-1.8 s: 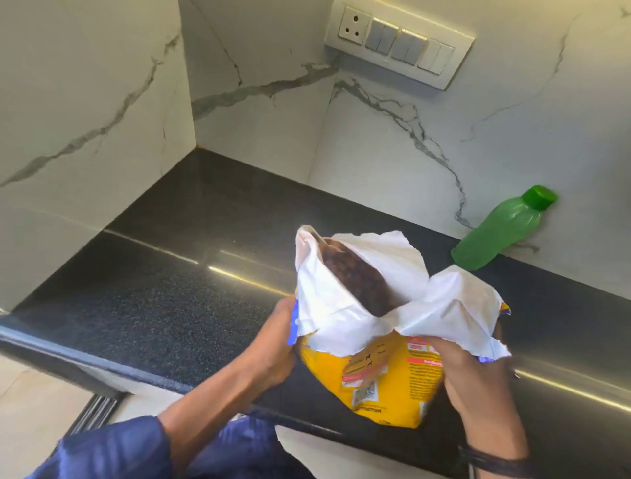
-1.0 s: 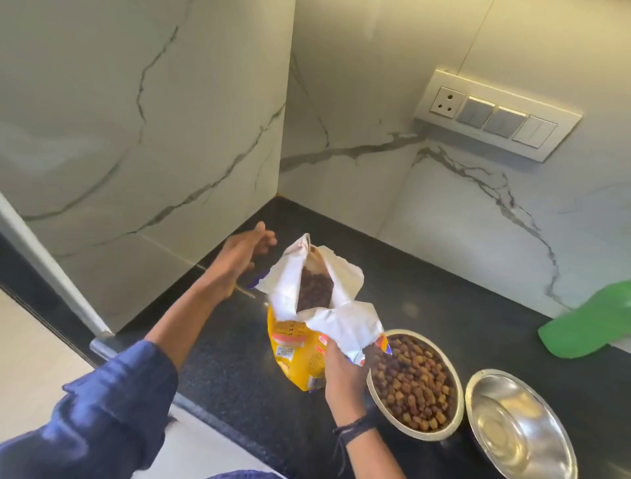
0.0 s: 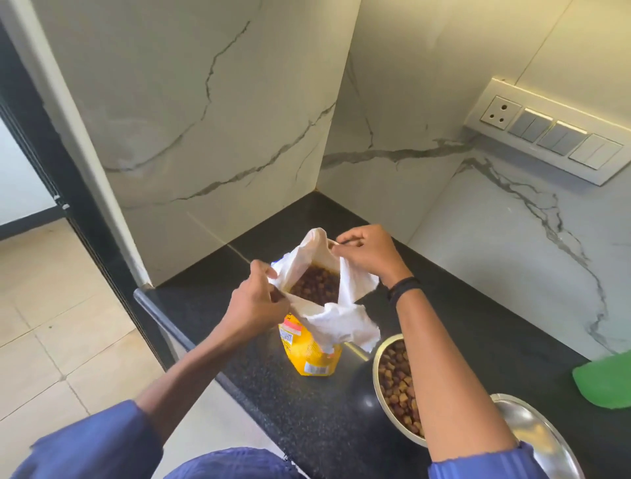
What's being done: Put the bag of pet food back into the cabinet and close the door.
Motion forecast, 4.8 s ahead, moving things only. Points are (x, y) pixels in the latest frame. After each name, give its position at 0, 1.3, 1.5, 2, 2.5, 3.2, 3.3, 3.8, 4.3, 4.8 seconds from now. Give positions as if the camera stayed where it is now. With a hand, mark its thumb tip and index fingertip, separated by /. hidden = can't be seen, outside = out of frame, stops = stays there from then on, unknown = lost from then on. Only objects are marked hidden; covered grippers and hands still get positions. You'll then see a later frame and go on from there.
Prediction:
yellow pet food bag: (317, 304) (297, 276) (314, 259) (553, 109) hidden outside outside outside outside outside
left hand: (281, 303)/(274, 280) (285, 269)/(275, 270) (296, 243)/(291, 256) outside/(525, 7) unknown
right hand: (331, 248)/(335, 244) (316, 288)/(323, 257) (338, 261)/(348, 246) outside unknown

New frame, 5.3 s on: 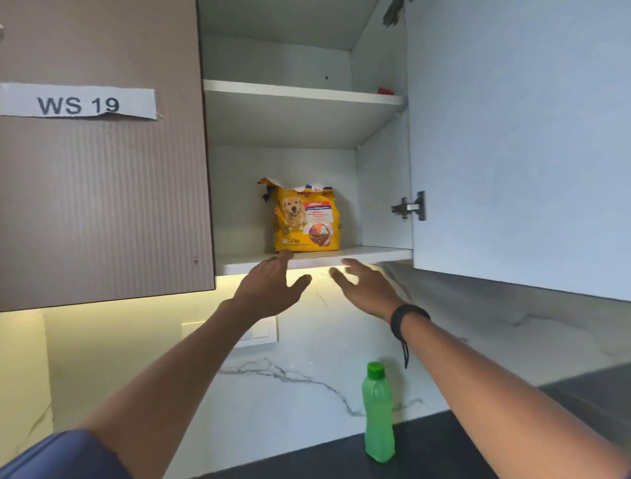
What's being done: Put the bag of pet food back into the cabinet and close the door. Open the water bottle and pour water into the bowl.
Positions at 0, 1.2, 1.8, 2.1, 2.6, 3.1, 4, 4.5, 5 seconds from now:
cabinet door with instruction sheet: (523, 138) (338, 111) (325, 144) (326, 157) (329, 168) (329, 254) hidden hidden hidden
green water bottle: (379, 415) (379, 415) (379, 415) (379, 415) (379, 415) (379, 415) (378, 414) (437, 475) outside
green bottle cap: (376, 370) (376, 370) (376, 370) (376, 370) hidden hidden (391, 386) (437, 426) (434, 449)
left hand: (310, 274)/(292, 253) (275, 218)/(246, 217) (229, 247)/(241, 197) (232, 242)/(237, 199) (250, 247)/(236, 210) (304, 372)/(292, 341) (349, 459)/(335, 429) (401, 446)/(383, 425) (449, 434)/(420, 407)
right hand: (330, 272)/(341, 263) (359, 281)/(366, 247) (309, 261)/(320, 226) (303, 270)/(313, 234) (299, 269)/(310, 236) (344, 380)/(357, 338) (366, 407)/(389, 388) (420, 464)/(431, 438) outside/(426, 449)

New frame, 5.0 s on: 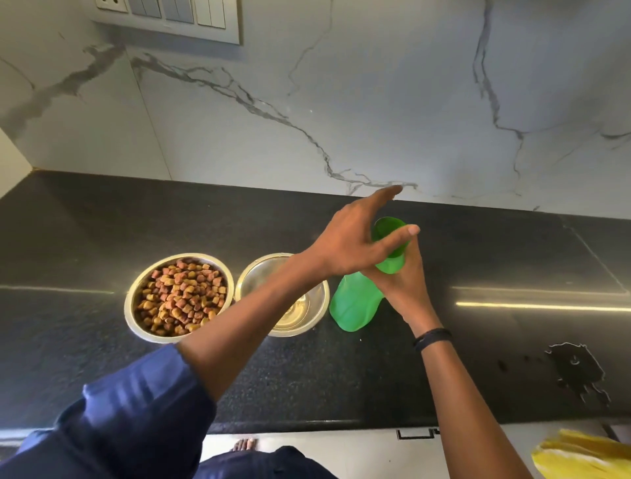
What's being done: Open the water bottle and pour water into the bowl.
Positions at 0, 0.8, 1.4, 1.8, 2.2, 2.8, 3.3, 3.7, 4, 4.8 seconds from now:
green bottle cap: (389, 234) (394, 235) (399, 234) (397, 234) (397, 231) (399, 230) (399, 234) (403, 238) (400, 232) (246, 236)
left hand: (415, 228)/(397, 185) (399, 192)/(377, 219) (395, 234)/(390, 198) (397, 256)/(402, 209) (412, 252)/(399, 203) (412, 251)/(398, 213) (394, 259)/(401, 224) (403, 259)/(417, 231) (404, 253)/(416, 218) (247, 216)/(254, 223)
right hand: (353, 260)/(381, 230) (353, 257)/(380, 238) (355, 256)/(380, 236) (354, 261)/(381, 238) (353, 256)/(379, 237) (353, 258)/(379, 237) (353, 257)/(379, 237) (354, 255)/(379, 235) (350, 259)/(378, 237) (336, 294)/(385, 250)

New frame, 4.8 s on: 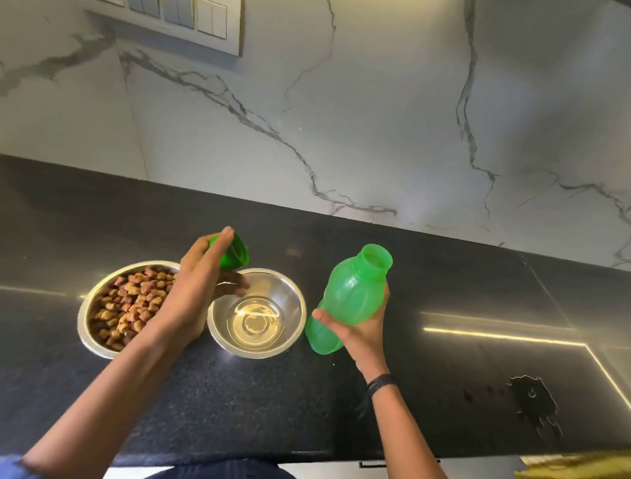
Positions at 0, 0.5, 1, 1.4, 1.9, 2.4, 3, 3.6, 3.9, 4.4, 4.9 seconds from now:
green water bottle: (351, 298) (346, 295) (348, 306) (351, 309) (357, 314) (360, 317) (365, 314) (365, 313) (364, 312) (368, 312) (371, 311)
green bottle cap: (231, 251) (201, 283) (191, 296) (180, 302) (182, 302) (186, 305) (190, 308) stops
left hand: (232, 229)/(238, 237) (196, 259)/(209, 270) (185, 271)/(196, 281) (173, 277)/(183, 283) (178, 278)/(186, 282) (182, 279)/(190, 286) (189, 282)/(193, 290) stops
right hand: (315, 316)/(366, 275) (322, 318)/(358, 275) (331, 338)/(358, 278) (337, 342)/(357, 278) (344, 345)/(358, 279) (345, 348)/(355, 281) (352, 342)/(362, 276) (353, 343)/(359, 277) (353, 341)/(358, 274) (358, 343)/(359, 276) (359, 341)/(362, 273)

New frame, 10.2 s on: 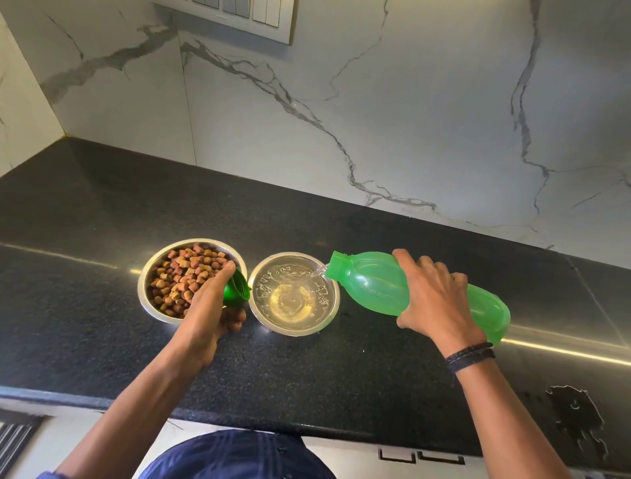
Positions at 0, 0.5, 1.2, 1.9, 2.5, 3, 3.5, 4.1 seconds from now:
green water bottle: (412, 291) (411, 292) (406, 296) (381, 304) (369, 308) (371, 305) (388, 311) (397, 210)
green bottle cap: (236, 288) (236, 288) (242, 284) (313, 247) (365, 256) (356, 258) (388, 261) (418, 165)
left hand: (237, 263)/(241, 271) (237, 262)/(243, 271) (242, 259)/(249, 270) (319, 217)/(320, 250) (395, 269)/(348, 251) (353, 275)/(405, 232) (368, 285)/(387, 230) (253, 267)/(242, 247)
right hand: (398, 320)/(398, 250) (398, 320)/(397, 251) (390, 323)/(395, 254) (354, 325)/(392, 276) (342, 331)/(387, 282) (345, 326)/(388, 282) (358, 324)/(410, 286) (375, 204)/(410, 200)

